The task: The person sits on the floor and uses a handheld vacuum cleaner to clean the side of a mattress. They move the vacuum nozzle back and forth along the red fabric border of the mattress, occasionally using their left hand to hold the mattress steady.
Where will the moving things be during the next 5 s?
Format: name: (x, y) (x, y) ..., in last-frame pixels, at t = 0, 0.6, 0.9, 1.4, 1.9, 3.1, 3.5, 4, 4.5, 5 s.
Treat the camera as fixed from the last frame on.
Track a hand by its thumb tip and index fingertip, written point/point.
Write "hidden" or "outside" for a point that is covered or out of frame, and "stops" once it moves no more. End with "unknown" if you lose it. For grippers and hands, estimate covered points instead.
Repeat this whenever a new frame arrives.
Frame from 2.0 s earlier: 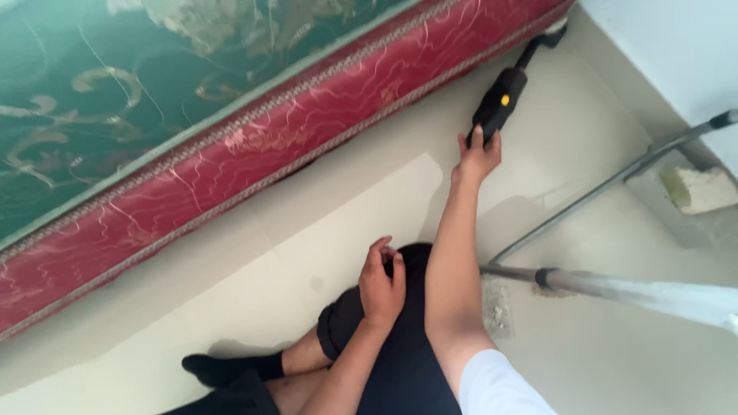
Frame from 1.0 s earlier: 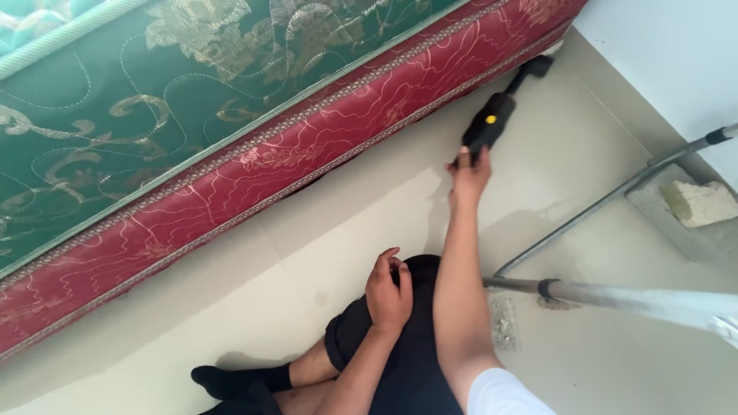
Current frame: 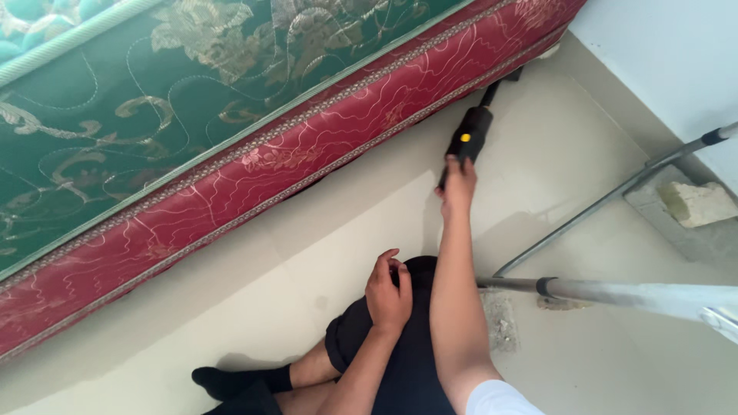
black handheld vacuum cleaner: (472, 130) (442, 127) (442, 133) (430, 148) (411, 174) (326, 218) (312, 254) (288, 269) (248, 308) (217, 331)
left hand: (401, 267)/(396, 251) (398, 265)/(395, 252) (397, 266)/(394, 252) (397, 276)/(392, 260) (202, 336)/(205, 323) (174, 354)/(176, 346) stops
right hand: (451, 156)/(459, 154) (421, 161)/(426, 162) (420, 164)/(425, 163) (401, 180)/(410, 179) (398, 199)/(398, 208) (331, 251)/(342, 218) (316, 287)/(322, 254) (297, 303)/(299, 278) (272, 338)/(253, 330) (250, 358)/(223, 352)

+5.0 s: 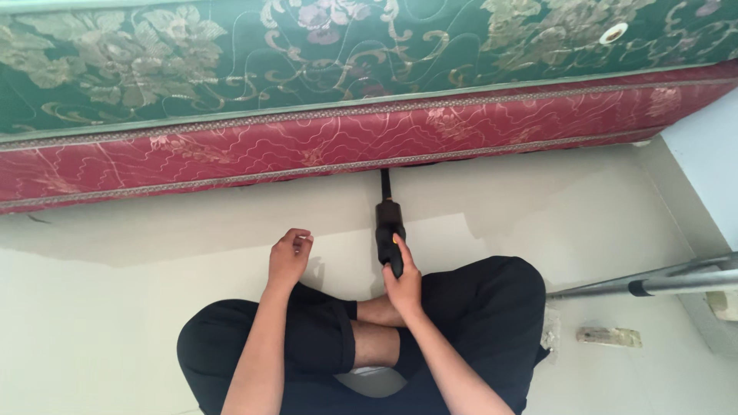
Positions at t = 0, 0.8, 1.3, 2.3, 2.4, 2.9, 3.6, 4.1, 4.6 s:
black handheld vacuum cleaner: (389, 221) (351, 209) (368, 242) (363, 208) (357, 223) (343, 213) (388, 207) (381, 224) (427, 223)
right hand: (391, 256)/(400, 234) (359, 250)/(361, 218) (378, 275)/(385, 247) (360, 242)/(371, 211) (356, 261)/(366, 229) (347, 248)/(352, 217) (391, 238)/(406, 213) (375, 257)/(380, 236) (426, 250)/(429, 235)

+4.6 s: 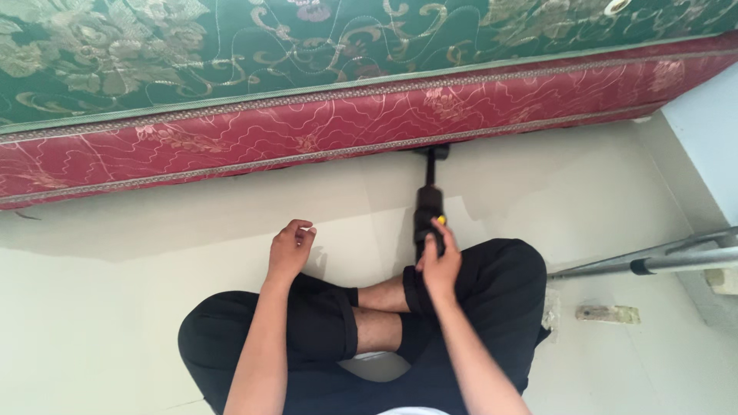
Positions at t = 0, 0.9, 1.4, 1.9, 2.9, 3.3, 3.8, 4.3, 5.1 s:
black handheld vacuum cleaner: (429, 207) (445, 198) (395, 192) (361, 202) (317, 233) (320, 219) (312, 211) (266, 227) (303, 222)
left hand: (313, 229)/(309, 225) (315, 229)/(311, 225) (312, 229)/(308, 225) (313, 231)/(309, 227) (299, 219)/(299, 218) (334, 237)/(332, 265) (327, 230)/(331, 235) (291, 234)/(297, 236) (312, 231)/(321, 240)
right hand: (428, 234)/(432, 219) (434, 212)/(458, 192) (392, 217)/(407, 187) (360, 234)/(370, 201) (340, 298)/(328, 249) (335, 273)/(333, 232) (342, 279)/(338, 249) (369, 284)/(359, 273) (378, 286)/(366, 278)

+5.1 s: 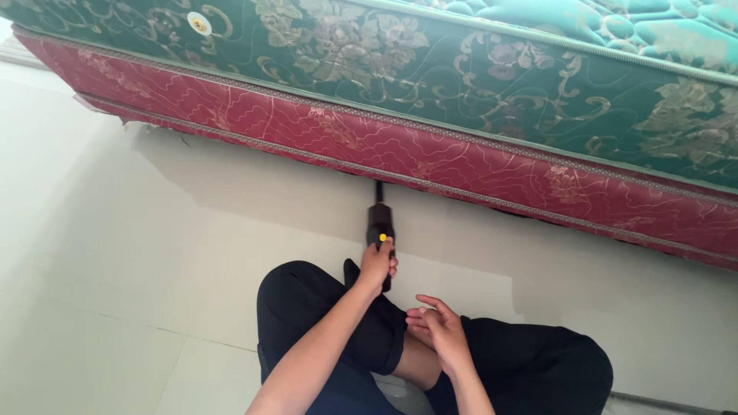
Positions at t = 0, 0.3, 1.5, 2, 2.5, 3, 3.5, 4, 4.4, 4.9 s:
black handheld vacuum cleaner: (381, 226) (337, 220) (334, 214) (320, 209) (325, 216) (332, 215) (292, 201) (183, 160) (180, 175) (184, 158)
left hand: (386, 237)/(388, 248) (355, 225)/(360, 234) (346, 216)/(355, 227) (331, 207)/(343, 217) (335, 208)/(346, 212) (356, 215)/(369, 223) (250, 174)/(261, 174) (233, 169)/(242, 166) (230, 167)/(237, 163) (225, 168)/(235, 163)
right hand: (426, 310)/(417, 298) (427, 311)/(418, 300) (410, 323)/(400, 313) (361, 277)/(360, 252) (354, 262)/(367, 232) (371, 248)/(375, 215) (322, 233)/(311, 209) (209, 200)/(202, 172) (209, 209)/(199, 182) (217, 181)/(201, 162)

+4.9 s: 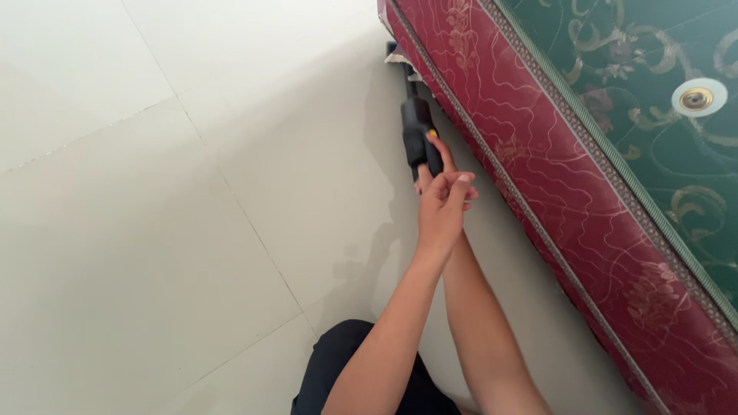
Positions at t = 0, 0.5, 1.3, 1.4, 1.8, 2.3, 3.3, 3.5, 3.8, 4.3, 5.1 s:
black handheld vacuum cleaner: (417, 124) (434, 140) (443, 171) (442, 180) (455, 175) (465, 189) (467, 274) (478, 250) (487, 278) (494, 250) (535, 352)
left hand: (464, 176)/(474, 177) (469, 181)/(476, 183) (468, 184)/(476, 187) (468, 183)/(475, 185) (466, 185)/(474, 187) (467, 187)/(472, 191) (469, 196)/(473, 197) (468, 198)/(472, 200) (472, 198)/(478, 200) (473, 209)/(478, 212) (468, 291)/(467, 287)
right hand: (423, 167)/(428, 141) (435, 205)/(437, 187) (443, 221)/(450, 210) (431, 247)/(452, 227) (444, 222)/(464, 203) (456, 246)/(468, 219) (458, 326)/(471, 298) (473, 299)/(486, 271) (480, 338)/(494, 311) (480, 297)/(495, 269) (518, 397)/(541, 368)

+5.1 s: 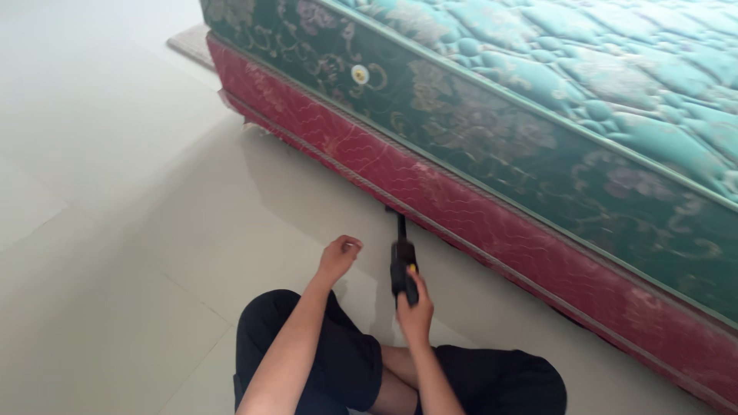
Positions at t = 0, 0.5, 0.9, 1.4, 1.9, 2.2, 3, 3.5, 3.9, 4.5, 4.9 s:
black handheld vacuum cleaner: (402, 261) (402, 260) (416, 303) (420, 285) (442, 279) (429, 296) (469, 287) (484, 309) (484, 321) (498, 335) (560, 366)
left hand: (358, 246)/(358, 245) (377, 232)/(377, 234) (365, 244)/(370, 246) (374, 240)/(377, 239) (381, 281)/(383, 281) (390, 327)/(396, 337) (458, 301)/(451, 299) (474, 318)/(463, 315) (478, 332)/(468, 336) (447, 345)/(449, 340) (479, 378)/(484, 370)
right hand: (404, 295)/(409, 269) (395, 285)/(405, 262) (407, 341)/(423, 316) (407, 317)/(423, 295) (425, 301)/(445, 283) (404, 316)/(427, 304) (451, 379)/(450, 362) (425, 362)/(453, 350) (427, 350)/(476, 344) (459, 346)/(496, 341) (557, 380)/(574, 374)

